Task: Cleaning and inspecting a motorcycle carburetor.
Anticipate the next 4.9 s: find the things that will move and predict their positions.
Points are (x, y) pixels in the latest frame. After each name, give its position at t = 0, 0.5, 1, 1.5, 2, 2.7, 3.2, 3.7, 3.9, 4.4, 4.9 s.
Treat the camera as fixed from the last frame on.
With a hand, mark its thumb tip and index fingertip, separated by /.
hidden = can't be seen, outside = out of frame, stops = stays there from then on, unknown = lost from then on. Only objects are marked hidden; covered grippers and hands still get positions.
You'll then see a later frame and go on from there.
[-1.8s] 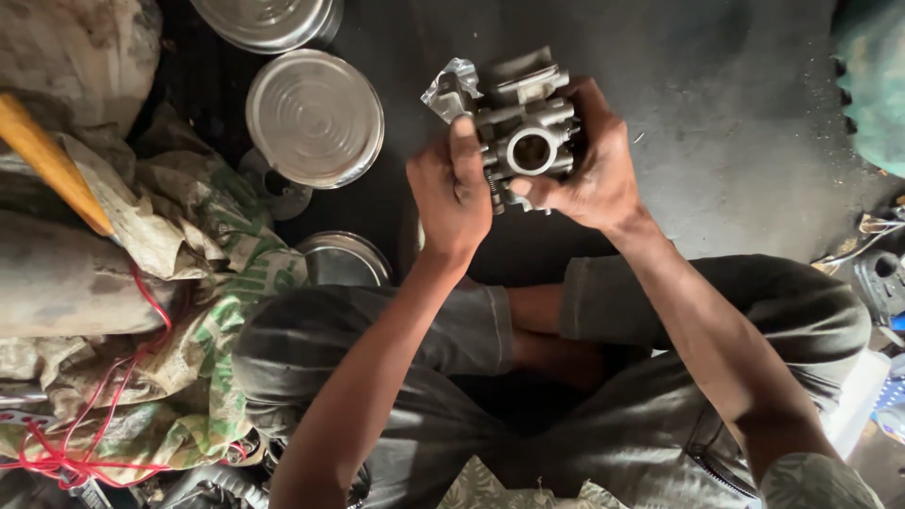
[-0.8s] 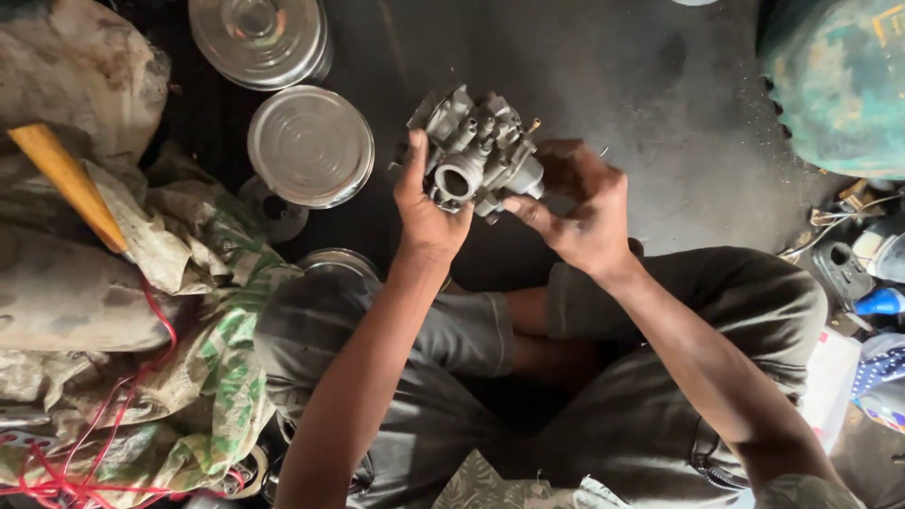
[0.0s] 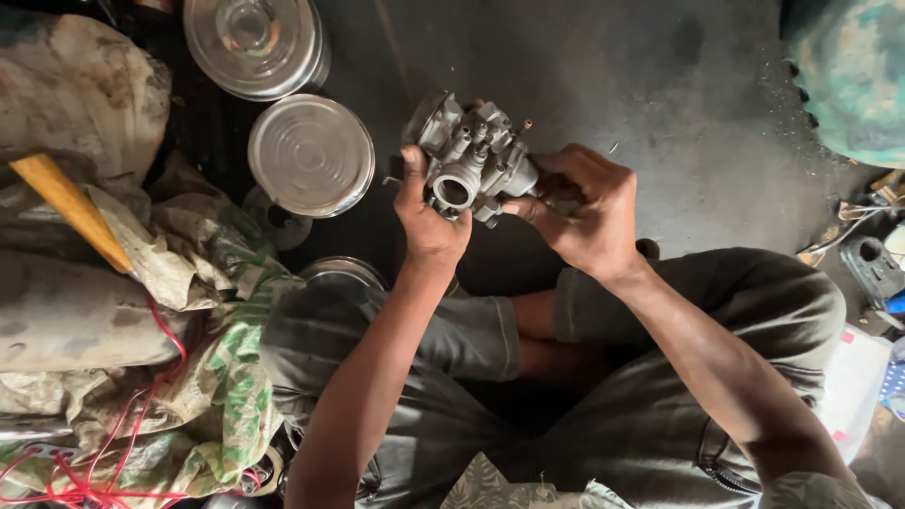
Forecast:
grey metal motorcycle carburetor: (471, 160) (484, 167) (482, 166) (484, 167) (516, 190) (540, 180) (537, 234) (504, 163) (511, 167) (516, 198) (507, 185)
left hand: (402, 153)/(446, 124) (416, 164)/(466, 114) (420, 165)/(464, 112) (459, 180)/(457, 111) (543, 241)/(514, 141) (561, 231)/(539, 116) (508, 173)/(550, 174) (466, 154)/(480, 122) (482, 164)/(486, 116) (481, 171)/(493, 136) (497, 183)/(489, 128)
right hand: (504, 205)/(528, 166) (549, 168)/(550, 170) (549, 178)/(551, 177) (554, 170)/(551, 168) (553, 171)/(552, 159) (536, 197)/(549, 132) (555, 197)/(548, 143) (537, 191)/(549, 133) (548, 192)/(559, 139) (560, 223)/(558, 176) (541, 204)/(572, 172)

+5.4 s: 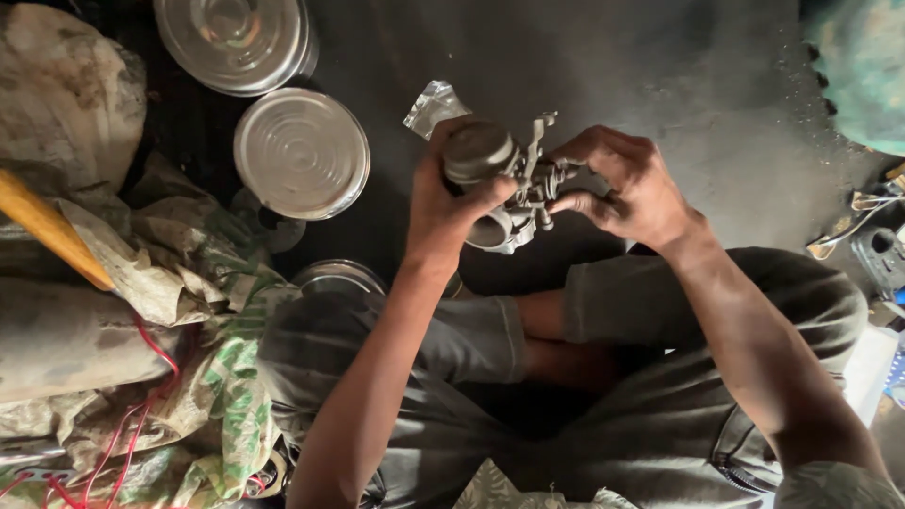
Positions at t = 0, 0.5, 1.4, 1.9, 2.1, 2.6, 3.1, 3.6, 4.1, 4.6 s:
grey metal motorcycle carburetor: (502, 184) (497, 172) (499, 167) (499, 168) (509, 151) (520, 186) (512, 182) (509, 175) stops
left hand: (511, 186)/(489, 128) (509, 163)/(478, 119) (498, 150)/(480, 116) (497, 148)/(479, 111) (535, 175)/(492, 105) (474, 179)/(503, 141) (490, 171)/(483, 126) (496, 171)/(473, 117) (502, 179)/(471, 117) (518, 190)/(475, 109)
right hand: (551, 211)/(557, 162) (546, 189)/(548, 163) (548, 183)/(537, 157) (538, 179)/(535, 140) (552, 172)/(547, 158) (557, 208)/(561, 159) (560, 182)/(559, 158) (553, 196)/(565, 138) (559, 199)/(567, 145) (566, 186)/(575, 155)

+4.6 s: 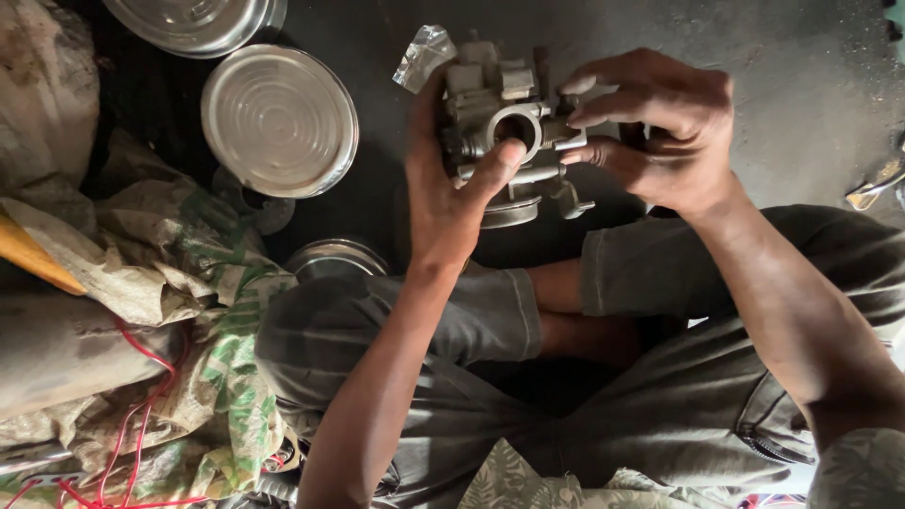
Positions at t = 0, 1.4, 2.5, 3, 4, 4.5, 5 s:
grey metal motorcycle carburetor: (509, 136) (518, 121) (529, 132) (522, 153) (527, 166) (534, 179) (519, 182)
left hand: (515, 159)/(464, 66) (556, 167)/(495, 51) (479, 126)/(497, 73) (520, 163)/(511, 76) (487, 142)/(500, 102) (482, 149)/(509, 102) (437, 138)/(483, 132)
right hand: (571, 149)/(580, 113) (568, 144)/(560, 113) (577, 130)/(566, 80) (572, 127)/(565, 116) (552, 127)/(565, 120) (565, 137)/(579, 124) (598, 181)/(581, 123)

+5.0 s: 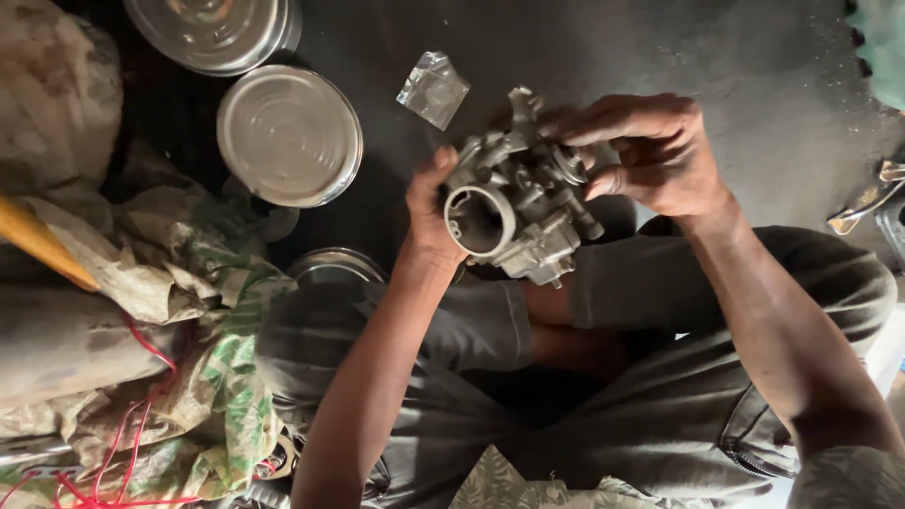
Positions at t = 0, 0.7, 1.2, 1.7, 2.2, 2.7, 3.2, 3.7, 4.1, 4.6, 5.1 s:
grey metal motorcycle carburetor: (518, 198) (524, 184) (515, 192) (525, 202) (511, 184) (495, 182) (480, 168) (489, 173) (486, 171) stops
left hand: (441, 155)/(484, 151) (525, 240)/(519, 101) (513, 221)/(491, 113) (552, 236)/(526, 128) (436, 127)/(505, 129) (427, 125)/(463, 116) (472, 150)/(452, 127) (498, 162)/(474, 137) (475, 143)/(460, 129) (420, 113)/(443, 116) (415, 118)/(447, 111)
right hand: (592, 197)/(576, 143) (584, 165)/(604, 126) (565, 166)/(580, 128) (559, 175)/(558, 140) (542, 170)/(554, 133) (533, 176)/(541, 137) (517, 159)/(546, 140) (517, 153)/(539, 138) (525, 163)/(534, 134) (540, 175)/(520, 144) (522, 167)/(525, 123)

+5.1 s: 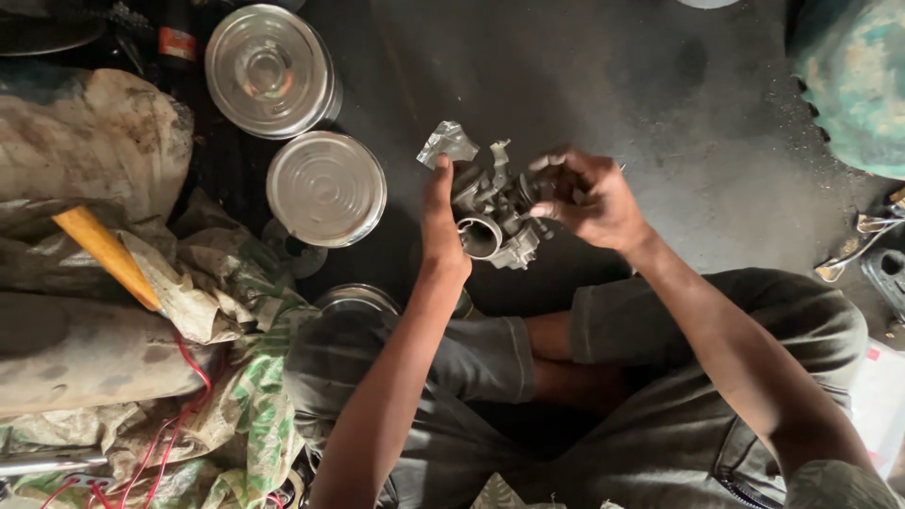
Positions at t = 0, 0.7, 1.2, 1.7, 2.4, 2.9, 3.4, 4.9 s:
grey metal motorcycle carburetor: (495, 211) (501, 213) (498, 210) (507, 216) (482, 191) (518, 183) (515, 184) (518, 239)
left hand: (440, 165)/(467, 160) (449, 160)/(474, 162) (444, 160)/(469, 161) (441, 157)/(495, 162) (442, 161)/(449, 150) (458, 148)/(475, 148) (490, 165)/(489, 151) (488, 167)/(531, 200)
right hand: (532, 209)/(535, 172) (534, 219)/(530, 177) (532, 211)/(547, 171) (547, 229)/(543, 180) (528, 222)/(538, 147) (537, 220)/(537, 163) (565, 162)/(538, 151) (545, 242)/(529, 181)

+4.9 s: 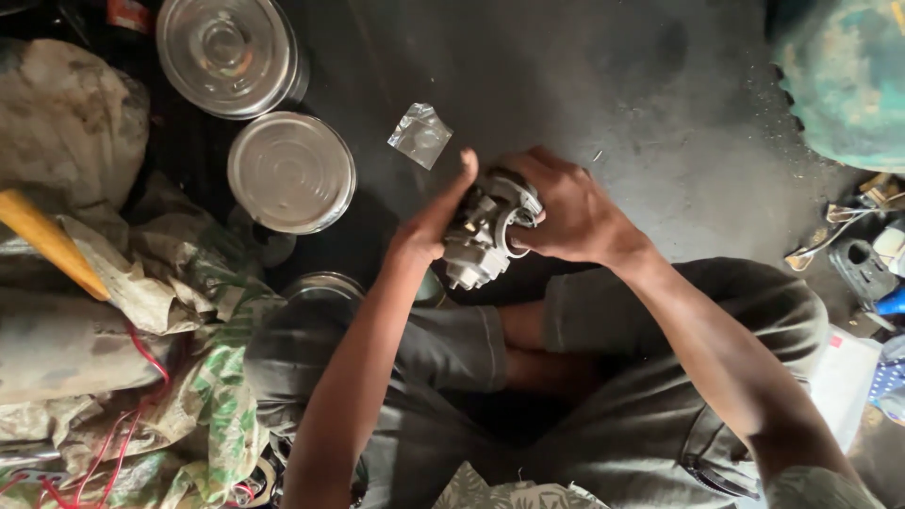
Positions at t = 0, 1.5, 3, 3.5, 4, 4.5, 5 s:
grey metal motorcycle carburetor: (489, 228) (508, 188) (510, 195) (518, 204) (523, 213) (500, 200) (499, 200)
left hand: (459, 154)/(505, 189) (500, 186)/(500, 156) (497, 227)/(501, 143) (505, 261)/(478, 163) (512, 274)/(491, 188) (497, 227)/(460, 152) (515, 209)/(475, 148)
right hand: (515, 230)/(497, 167) (531, 180)/(527, 135) (531, 198)/(534, 140) (522, 192)/(553, 125) (523, 189)/(547, 143) (520, 187)/(548, 130) (516, 193)/(543, 133)

